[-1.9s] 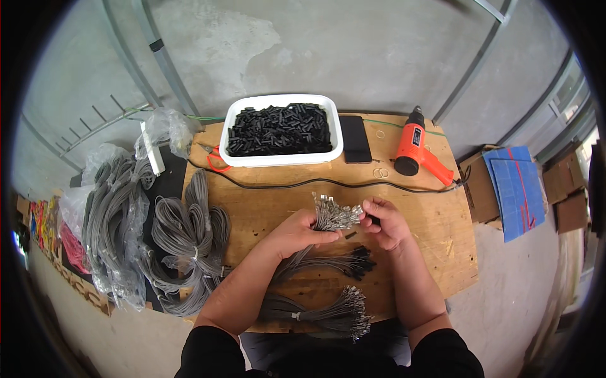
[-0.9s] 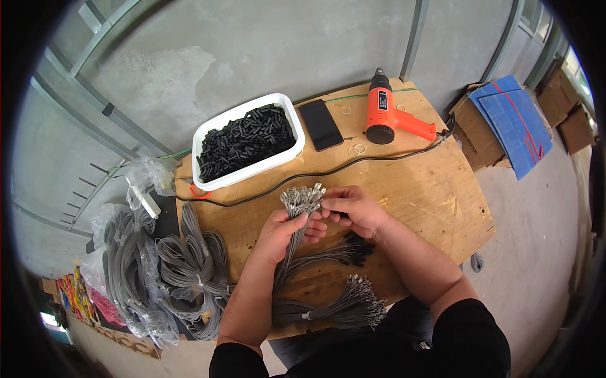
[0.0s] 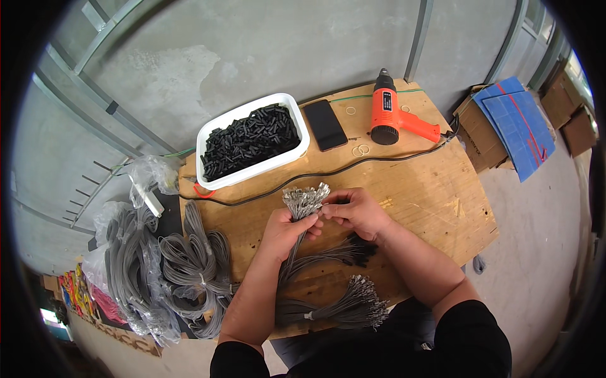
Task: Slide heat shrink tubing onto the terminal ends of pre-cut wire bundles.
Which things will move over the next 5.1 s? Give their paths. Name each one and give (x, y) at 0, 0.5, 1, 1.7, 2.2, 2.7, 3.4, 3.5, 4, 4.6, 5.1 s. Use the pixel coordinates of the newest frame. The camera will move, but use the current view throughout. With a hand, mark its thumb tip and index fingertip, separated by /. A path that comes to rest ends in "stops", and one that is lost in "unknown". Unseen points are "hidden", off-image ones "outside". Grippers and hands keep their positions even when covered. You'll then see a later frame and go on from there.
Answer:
handful of black heat shrink tubes: (341, 201) (342, 204) (348, 207) (348, 198) (349, 198) (350, 198) (351, 200) (351, 200) (350, 207) (347, 214) (345, 216)
black heat shrink sleeve: hidden hidden hidden (330, 201) (327, 204) (327, 204) (326, 206) (326, 207) (333, 203) (328, 210) (323, 213)
right hand: (324, 209)/(323, 206) (326, 211)/(328, 212) (337, 198)/(327, 197) (334, 203)/(330, 196) (334, 205)/(332, 199) (332, 205)/(332, 199) (332, 207)/(330, 201) (332, 207)/(331, 201) (339, 193)/(334, 195) (335, 199)/(331, 203) (332, 201)/(328, 206)

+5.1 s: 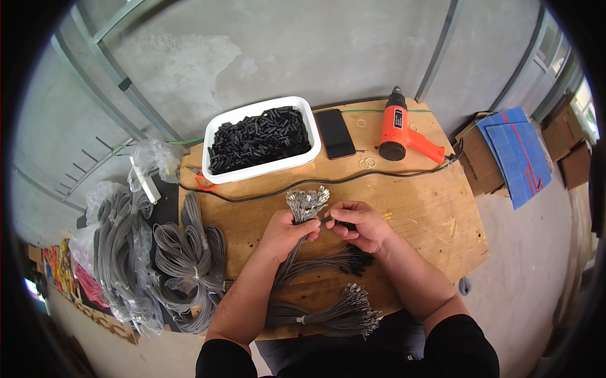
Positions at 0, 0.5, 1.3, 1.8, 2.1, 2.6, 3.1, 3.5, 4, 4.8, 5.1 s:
handful of black heat shrink tubes: (347, 225) (356, 216) (347, 221) (347, 209) (348, 208) (345, 212) (349, 209) (351, 209) (352, 215) stops
left hand: (317, 222)/(317, 221) (314, 220)/(320, 219) (317, 223)/(326, 225) (317, 227)/(319, 220) (307, 218)/(308, 210) (318, 222)/(316, 218) stops
right hand: (337, 209)/(331, 213) (343, 202)/(341, 204) (334, 203)/(331, 206) (328, 211)/(327, 213) (330, 211)/(330, 215) (325, 216)/(322, 218) (331, 211)/(331, 213) (334, 210)/(335, 212) (345, 201)/(334, 196) (342, 209)/(338, 202) (340, 208)/(338, 200)

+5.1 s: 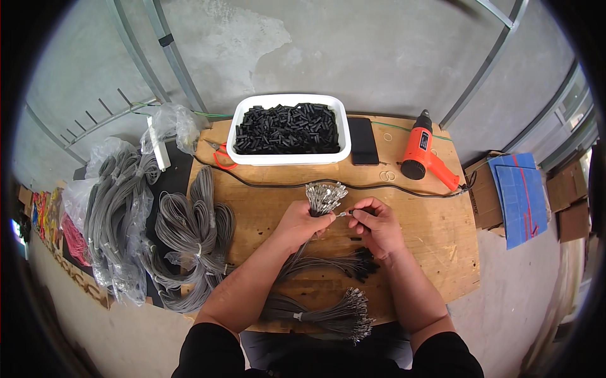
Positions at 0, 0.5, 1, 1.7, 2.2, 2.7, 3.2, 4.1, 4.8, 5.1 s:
grey wire bundle with metal terminals: (322, 202) (322, 202) (323, 202) (325, 203) (335, 212) (328, 206) (328, 205) (328, 206) (335, 215) (327, 209)
handful of black heat shrink tubes: (365, 225) (365, 227) (369, 214) (370, 217) (372, 216) (371, 217) (370, 218) (365, 226) (377, 217) (366, 215)
left hand: (334, 216)/(331, 218) (334, 216)/(331, 219) (334, 217)/(332, 220) (334, 218)/(331, 220) (338, 225)/(332, 220) (336, 222)/(334, 223) (337, 221)/(335, 223) (338, 221)/(334, 224) (342, 232)/(343, 231) (334, 223)/(337, 222)
right hand: (356, 213)/(356, 205) (356, 211)/(354, 206) (353, 212)/(353, 208) (353, 213)/(353, 209) (355, 217)/(354, 213) (354, 219)/(353, 213) (351, 219)/(350, 215) (362, 208)/(354, 214) (378, 196)/(368, 206) (352, 218)/(347, 213)

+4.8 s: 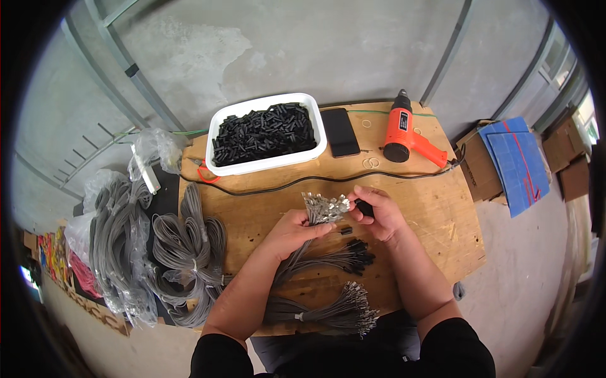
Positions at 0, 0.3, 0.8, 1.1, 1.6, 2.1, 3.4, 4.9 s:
grey wire bundle with metal terminals: (322, 212) (312, 207) (309, 206) (307, 204) (307, 202) (306, 201) (310, 202) (313, 205)
handful of black heat shrink tubes: (365, 208) (353, 208) (353, 209) (352, 218) (358, 218) (354, 206) (359, 207) (357, 218)
left hand: (331, 229)/(333, 227) (321, 220)/(325, 218) (321, 224)/(321, 220) (319, 217)/(318, 218) (319, 215)/(317, 218) (319, 213)/(317, 216) (323, 217)/(320, 219) (325, 220)/(322, 222)
right hand: (362, 186)/(355, 198) (339, 212)/(335, 209) (333, 214)/(336, 215) (343, 204)/(334, 204) (347, 205)/(343, 199) (341, 208)/(339, 203) (341, 209)/(338, 202) (350, 199)/(344, 206)

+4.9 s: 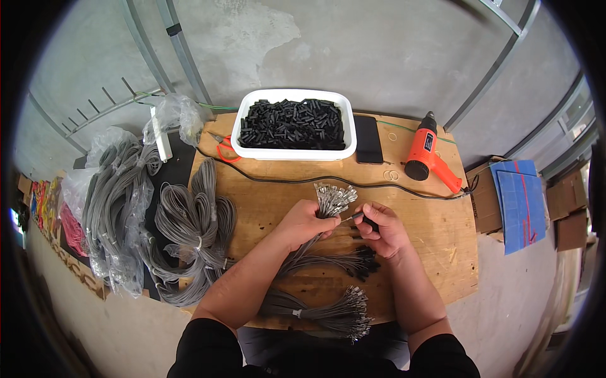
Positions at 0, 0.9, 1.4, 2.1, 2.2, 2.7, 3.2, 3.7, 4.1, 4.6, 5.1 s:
black heat shrink sleeve: hidden hidden hidden hidden hidden (357, 210) (350, 211) (349, 212) (348, 213) (356, 214) (348, 219)
right hand: (368, 205)/(361, 211) (366, 209)/(361, 210) (352, 220)/(349, 214) (364, 207)/(361, 202) (366, 205)/(363, 200) (361, 211)/(355, 206) (352, 215)/(353, 208) (354, 213)/(352, 207) (353, 213)/(352, 208) (367, 204)/(358, 209) (358, 211)/(351, 214)

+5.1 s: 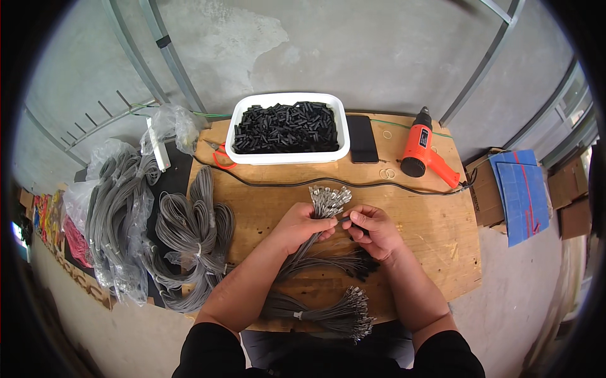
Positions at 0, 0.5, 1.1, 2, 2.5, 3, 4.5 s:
handful of black heat shrink tubes: (362, 229) (360, 227) (361, 229) (363, 231) (367, 223) (366, 213) (370, 213)
right hand: (355, 211)/(348, 215) (353, 212)/(347, 215) (351, 216)/(348, 213) (351, 215)/(350, 217) (362, 203)/(357, 202) (353, 211)/(351, 208) (353, 212)/(352, 209)

